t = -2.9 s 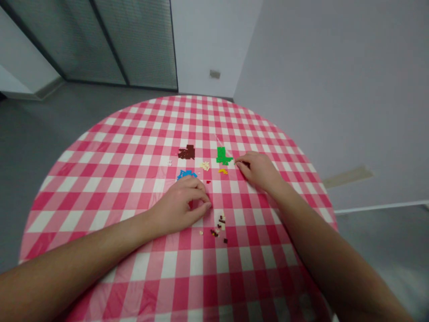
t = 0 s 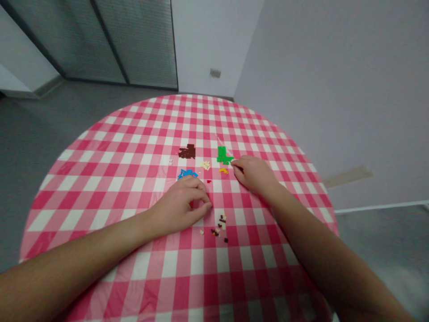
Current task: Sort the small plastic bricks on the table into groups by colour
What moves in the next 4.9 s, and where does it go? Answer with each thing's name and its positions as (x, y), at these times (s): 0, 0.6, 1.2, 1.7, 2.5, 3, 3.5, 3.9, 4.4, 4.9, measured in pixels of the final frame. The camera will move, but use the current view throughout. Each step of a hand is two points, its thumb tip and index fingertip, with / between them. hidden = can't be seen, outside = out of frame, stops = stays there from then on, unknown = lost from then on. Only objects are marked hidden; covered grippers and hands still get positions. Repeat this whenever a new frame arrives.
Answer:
small cream brick: (202, 232) (203, 234) (208, 186) (211, 177) (209, 171) (209, 169) hidden hidden hidden hidden
small brown brick: (213, 231) (213, 231) (213, 231) (213, 231) (213, 231) (213, 231) (215, 230) (176, 154) (173, 153) (179, 151)
left hand: (210, 202)/(209, 209) (204, 234)/(203, 242) (208, 185)/(202, 182) (203, 181)/(201, 179) (197, 184)/(201, 184) (209, 221)/(219, 228) (219, 227)/(220, 231) (177, 154)/(177, 160) (168, 154)/(174, 154) (171, 153)/(176, 152)
right hand: (235, 167)/(232, 168) (233, 165)/(230, 166) (212, 188)/(209, 188) (214, 177)/(211, 179) (215, 176)/(211, 176) (216, 175)/(210, 173) (219, 170)/(214, 168) (221, 169)/(215, 167) (221, 170)/(216, 169) (221, 172)/(215, 171)

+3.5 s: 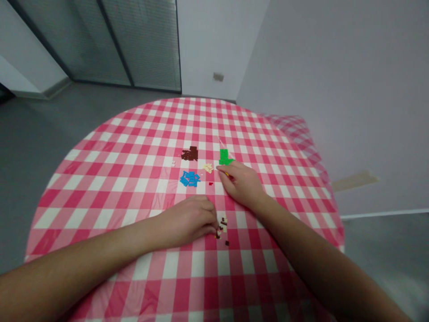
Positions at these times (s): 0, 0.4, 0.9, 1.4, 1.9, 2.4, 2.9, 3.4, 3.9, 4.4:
small brown brick: (216, 233) (179, 156) (176, 154) (182, 153) (184, 151) hidden hidden hidden hidden hidden
small brown brick: (224, 224) (224, 224) (224, 224) (224, 224) (223, 223) (215, 222) (210, 184) stops
left hand: (220, 230)/(221, 234) (180, 156)/(179, 162) (171, 156)/(177, 156) (174, 154)/(179, 154) (174, 155)/(181, 153) (174, 154)/(181, 155) (207, 187)/(211, 187) (206, 184)/(206, 185) stops
right hand: (221, 172)/(216, 170) (223, 172)/(217, 170) (223, 172)/(218, 171) (223, 175)/(217, 173) (231, 222)/(219, 228) (221, 218)/(216, 225) (213, 185)/(211, 191) (210, 187)/(209, 185) (213, 184)/(207, 188) (211, 187)/(204, 192)

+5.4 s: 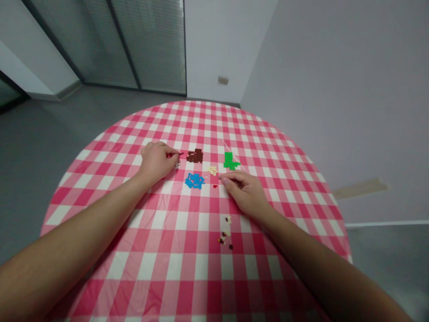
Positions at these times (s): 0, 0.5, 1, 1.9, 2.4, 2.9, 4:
tiny dark brown brick: (227, 219) (227, 219) (228, 220) (214, 214) stops
small cream brick: hidden (229, 221) (230, 222) (229, 222) (227, 186) (225, 188) (219, 181)
left hand: (177, 154)/(179, 154) (179, 157)/(185, 154) (177, 154)/(183, 153) (178, 155)/(184, 157) (180, 155)/(185, 158) (179, 155)/(185, 159) (213, 213)/(216, 217)
right hand: (222, 178)/(218, 183) (227, 205)/(221, 210) (235, 225)/(230, 225) (239, 223)/(236, 229) (230, 188)/(228, 191) (229, 191)/(225, 194) (230, 188)/(223, 186)

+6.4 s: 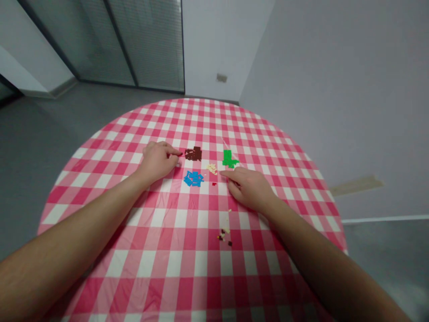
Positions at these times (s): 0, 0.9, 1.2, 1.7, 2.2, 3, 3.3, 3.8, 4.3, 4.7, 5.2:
tiny dark brown brick: (180, 155) (188, 159) hidden hidden hidden hidden hidden hidden hidden hidden hidden
tiny cream brick: (230, 210) (230, 212) (223, 193) (219, 181) (218, 180) (214, 172) hidden hidden hidden hidden hidden
small cream brick: hidden hidden hidden hidden (226, 229) (226, 229) (226, 220) (222, 199) (220, 182) (216, 177) (213, 174)
left hand: (176, 156)/(182, 155) (182, 160)/(189, 163) (193, 174)/(200, 178) (196, 178)/(201, 183) (196, 179)/(201, 186) (212, 214)/(221, 219) (212, 215)/(216, 224) (212, 214)/(216, 222) (210, 213)/(215, 223) (210, 214)/(214, 225) (209, 219)/(215, 229)
right hand: (229, 180)/(219, 174) (235, 212)/(231, 217) (226, 193)/(226, 198) (223, 182)/(224, 184) (227, 186)/(223, 187) (223, 182)/(217, 179) (235, 216)/(226, 222) (227, 198)/(223, 202) (224, 184)/(221, 188) (223, 185)/(219, 184) (223, 183)/(215, 180)

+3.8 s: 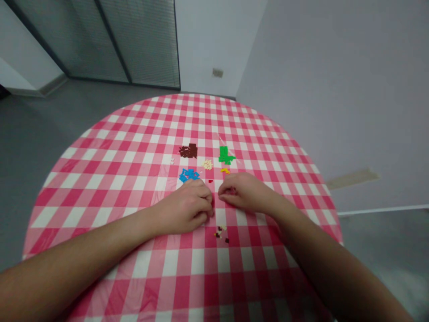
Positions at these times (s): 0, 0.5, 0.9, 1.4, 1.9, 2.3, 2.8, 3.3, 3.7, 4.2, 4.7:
small cream brick: (219, 196) (216, 179) (212, 174) (209, 172) (208, 168) hidden hidden hidden hidden hidden hidden
small cream brick: hidden hidden (224, 231) (224, 231) (224, 231) (224, 231) (224, 231) (219, 217) (218, 176) (212, 171) (208, 170)
left hand: (208, 212)/(213, 219) (206, 211)/(212, 220) (206, 212)/(211, 222) (206, 217)/(212, 227) (220, 226)/(228, 228) (222, 233)/(222, 233) (214, 225)/(215, 228) (214, 226)/(214, 228) (217, 224)/(217, 228) stops
right hand: (223, 195)/(220, 199) (220, 181)/(218, 185) (220, 182)/(216, 181) (219, 180)/(212, 177) (219, 177)/(209, 170) (218, 176)/(209, 170) (230, 219)/(224, 225) (226, 215)/(219, 220) (220, 177)/(219, 178) (219, 177)/(215, 175) (217, 178)/(211, 175)

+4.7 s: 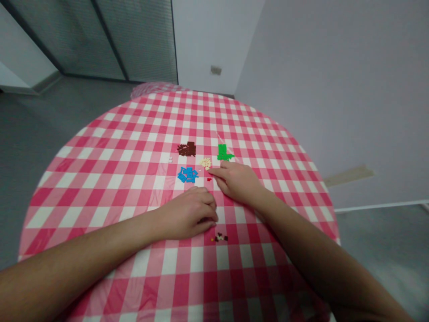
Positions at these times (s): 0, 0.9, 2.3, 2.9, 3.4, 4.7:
small cream brick: hidden (212, 187) (213, 175) (213, 170) (209, 166) hidden
tiny yellow brick: (212, 239) (212, 239) (212, 239) (212, 239) (212, 239) (209, 182)
left hand: (217, 222)/(216, 226) (212, 186)/(210, 191) (209, 181)/(204, 197) (211, 184)/(205, 200) (217, 211)/(209, 221) (209, 184)/(209, 184)
right hand: (216, 176)/(210, 173) (214, 188)/(209, 189) (220, 177)/(215, 179) (221, 175)/(215, 176) (219, 175)/(211, 171) (219, 181)/(213, 183)

